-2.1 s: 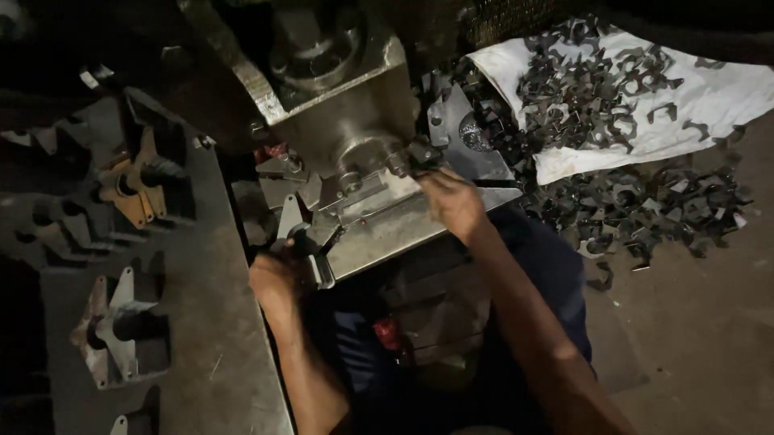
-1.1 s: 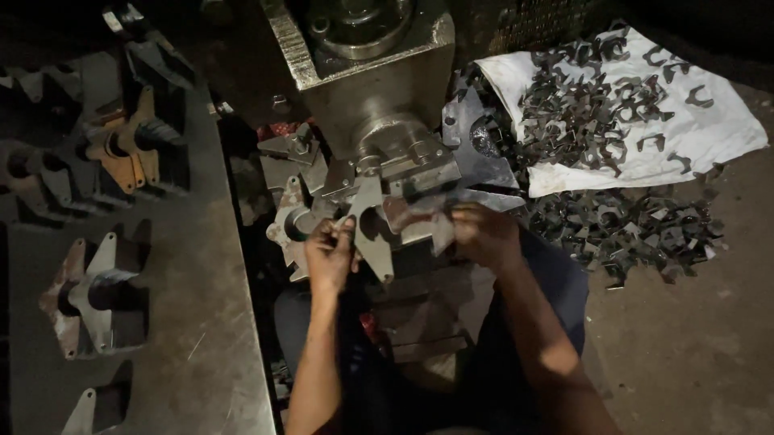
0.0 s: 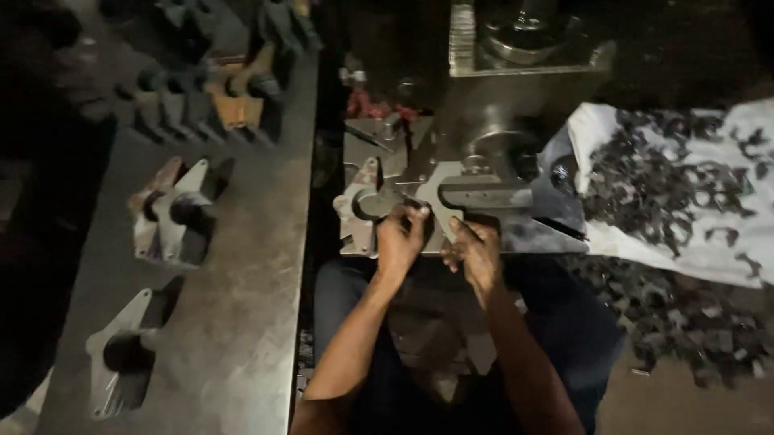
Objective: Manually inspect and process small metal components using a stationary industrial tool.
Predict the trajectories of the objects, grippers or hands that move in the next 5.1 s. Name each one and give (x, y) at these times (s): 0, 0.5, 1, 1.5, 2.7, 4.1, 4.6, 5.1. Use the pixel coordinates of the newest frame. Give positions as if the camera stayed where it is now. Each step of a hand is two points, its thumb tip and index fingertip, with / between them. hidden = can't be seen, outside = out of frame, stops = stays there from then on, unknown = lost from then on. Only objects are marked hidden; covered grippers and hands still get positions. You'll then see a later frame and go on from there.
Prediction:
notched metal plate: (435, 203) (459, 204) (447, 209) (453, 202) (578, 182) hidden hidden hidden
rusty notched metal plate: (353, 205) (353, 205) (353, 205) (353, 205) (427, 247) (452, 217) (453, 202) (451, 202)
left hand: (421, 205)/(415, 213) (448, 219)/(444, 197) (436, 207)/(438, 200) (396, 202)/(394, 193) (419, 223)/(412, 235) (443, 202)/(446, 202) (427, 237)/(431, 230) (355, 206)/(324, 213)
right hand: (453, 221)/(445, 232) (511, 214)/(473, 229) (479, 231)/(469, 231) (475, 216)/(466, 209) (559, 206)/(552, 199) (504, 224)/(483, 214) (480, 220)/(472, 210) (481, 221)/(468, 212)

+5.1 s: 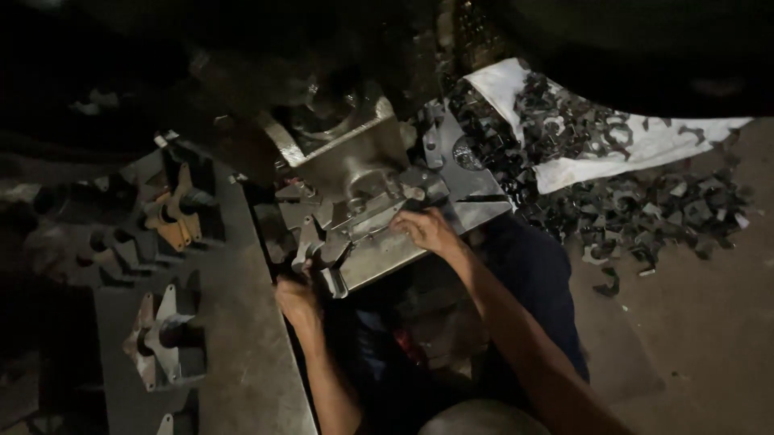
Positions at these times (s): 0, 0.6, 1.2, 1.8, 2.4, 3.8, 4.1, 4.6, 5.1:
rusty notched metal plate: (377, 220) (407, 201) hidden hidden hidden hidden hidden hidden hidden
notched metal plate: (307, 245) (325, 269) (375, 232) (379, 229) (385, 230) (407, 191) hidden hidden hidden
notched metal plate: hidden (289, 263) (289, 263) (289, 263) (289, 263) (298, 247) (285, 272) (300, 250) (356, 252)
left hand: (306, 259)/(284, 277) (320, 263)/(311, 266) (362, 219)/(363, 232) (380, 253)/(363, 238) (378, 231)/(379, 227) (296, 259)/(298, 263) (293, 265)/(289, 265) (290, 262)/(294, 270) (368, 245)/(373, 255)
right hand: (409, 222)/(394, 221) (416, 200)/(417, 196) (390, 239)/(386, 245) (406, 218)/(392, 243) (409, 232)/(400, 234) (414, 192)/(417, 190) (497, 159)/(480, 162) (401, 251)/(396, 252) (388, 259)/(381, 273)

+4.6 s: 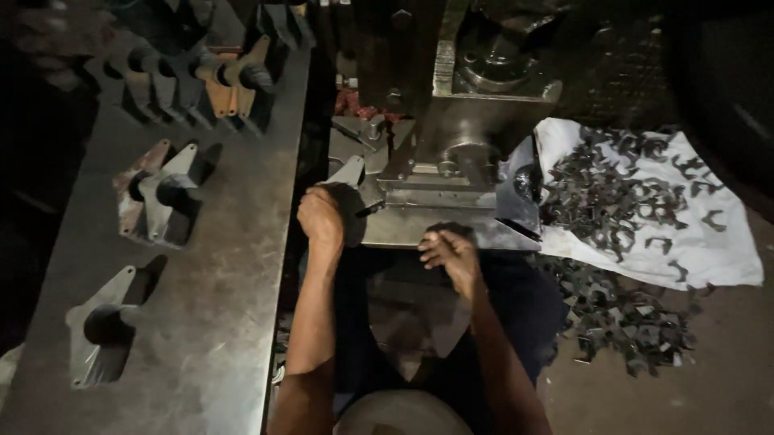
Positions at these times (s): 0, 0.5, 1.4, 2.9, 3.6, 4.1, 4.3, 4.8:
notched metal plate: (343, 184) (417, 215) (425, 210) (453, 203) hidden hidden hidden hidden
notched metal plate: hidden (339, 193) (339, 193) (339, 193) (334, 194) (338, 183) (338, 187) (409, 218)
left hand: (320, 189)/(319, 198) (414, 215)/(412, 225) (413, 231)/(409, 224) (328, 195)/(314, 203) (322, 207)/(312, 194) (320, 193)/(314, 200) (311, 194)/(307, 194) (404, 215)/(398, 225)
right hand: (437, 236)/(428, 234) (428, 237)/(411, 246) (448, 209)/(430, 224) (455, 212)/(482, 193) (492, 223)/(473, 226) (432, 238)/(424, 240) (416, 248)/(409, 250) (425, 238)/(411, 247)

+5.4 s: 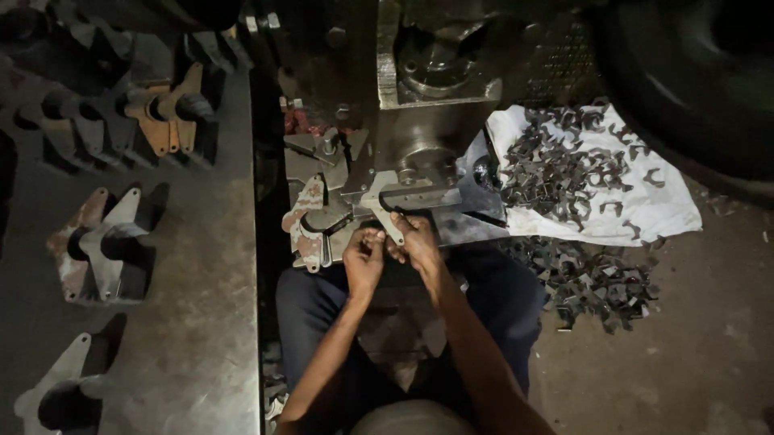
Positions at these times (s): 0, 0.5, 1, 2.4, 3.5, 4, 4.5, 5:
notched metal plate: (379, 203) (402, 207) (402, 213) hidden hidden hidden hidden hidden
rusty notched metal plate: (300, 220) (300, 220) (300, 220) (378, 234) (381, 216) (394, 210) (387, 208) (387, 205)
left hand: (382, 234)/(380, 237) (390, 224)/(381, 209) (392, 217)/(392, 210) (364, 215)/(367, 226) (373, 246)/(372, 232) (375, 208)/(380, 198) (359, 226)/(358, 216) (293, 219)/(281, 234)
right hand: (395, 214)/(388, 233) (446, 206)/(415, 222) (420, 229)/(413, 228) (495, 195)/(477, 199) (403, 223)/(393, 236) (436, 213)/(419, 203) (414, 218)/(405, 212) (415, 209)/(423, 190)

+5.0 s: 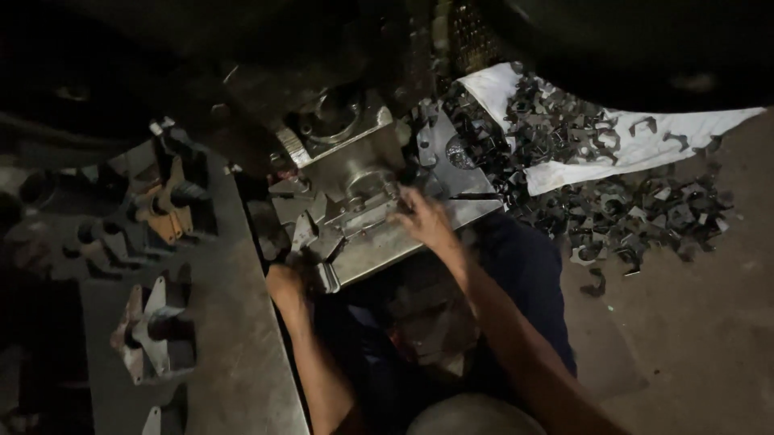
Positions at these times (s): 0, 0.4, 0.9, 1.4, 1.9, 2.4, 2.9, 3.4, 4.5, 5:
rusty notched metal plate: (369, 217) (398, 202) hidden hidden hidden hidden hidden hidden hidden hidden
notched metal plate: (302, 238) (337, 261) (368, 232) (363, 225) (379, 230) (370, 220) (371, 222) (426, 198) hidden hidden
notched metal plate: hidden (295, 255) (295, 255) (295, 255) (295, 255) (295, 255) (295, 255) (329, 259) (369, 231) (370, 228)
left hand: (299, 256)/(295, 273) (326, 258)/(327, 269) (353, 213)/(358, 228) (372, 265)/(364, 264) (361, 226)/(361, 222) (336, 245)/(334, 238) (288, 265)/(285, 277) (326, 263)/(324, 272) (376, 245)/(355, 233) (368, 232)/(365, 222)
right hand: (395, 212)/(396, 192) (418, 201)/(409, 190) (386, 237)/(381, 248) (389, 228)/(387, 243) (413, 212)/(394, 210) (395, 217)/(385, 218) (394, 216)/(397, 194) (443, 185)/(436, 185) (421, 197)/(396, 228) (408, 232)/(402, 235)

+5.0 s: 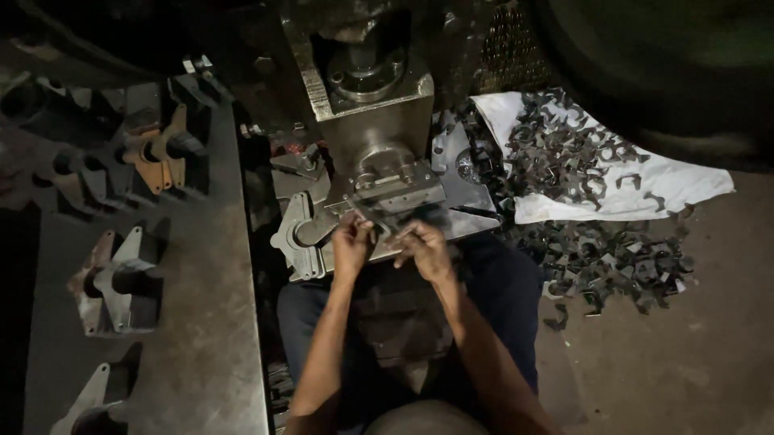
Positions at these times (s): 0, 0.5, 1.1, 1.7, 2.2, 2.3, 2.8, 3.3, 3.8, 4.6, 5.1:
notched metal plate: (375, 220) (379, 209) (376, 210) (422, 209) hidden hidden hidden hidden hidden hidden hidden
notched metal plate: (288, 236) (288, 236) (288, 236) (319, 242) (370, 215) (368, 217) (364, 211) (381, 209) (375, 209) (368, 210) (381, 200)
left hand: (366, 224)/(365, 213) (331, 238)/(330, 230) (282, 237)/(274, 253) (305, 234)/(295, 243) (355, 200)/(350, 220) (355, 201)/(352, 220) (369, 259)/(363, 254) (362, 213)/(363, 203) (370, 231)/(374, 221) (289, 238)/(262, 248) (274, 237)/(273, 245)
right hand: (409, 231)/(403, 233) (406, 215)/(394, 212) (402, 211)/(397, 200) (435, 197)/(428, 192) (384, 223)/(380, 239) (383, 221)/(380, 239) (384, 214)/(380, 229) (412, 209)/(397, 203) (393, 223)/(386, 216) (396, 217)/(395, 211) (420, 197)/(411, 187)

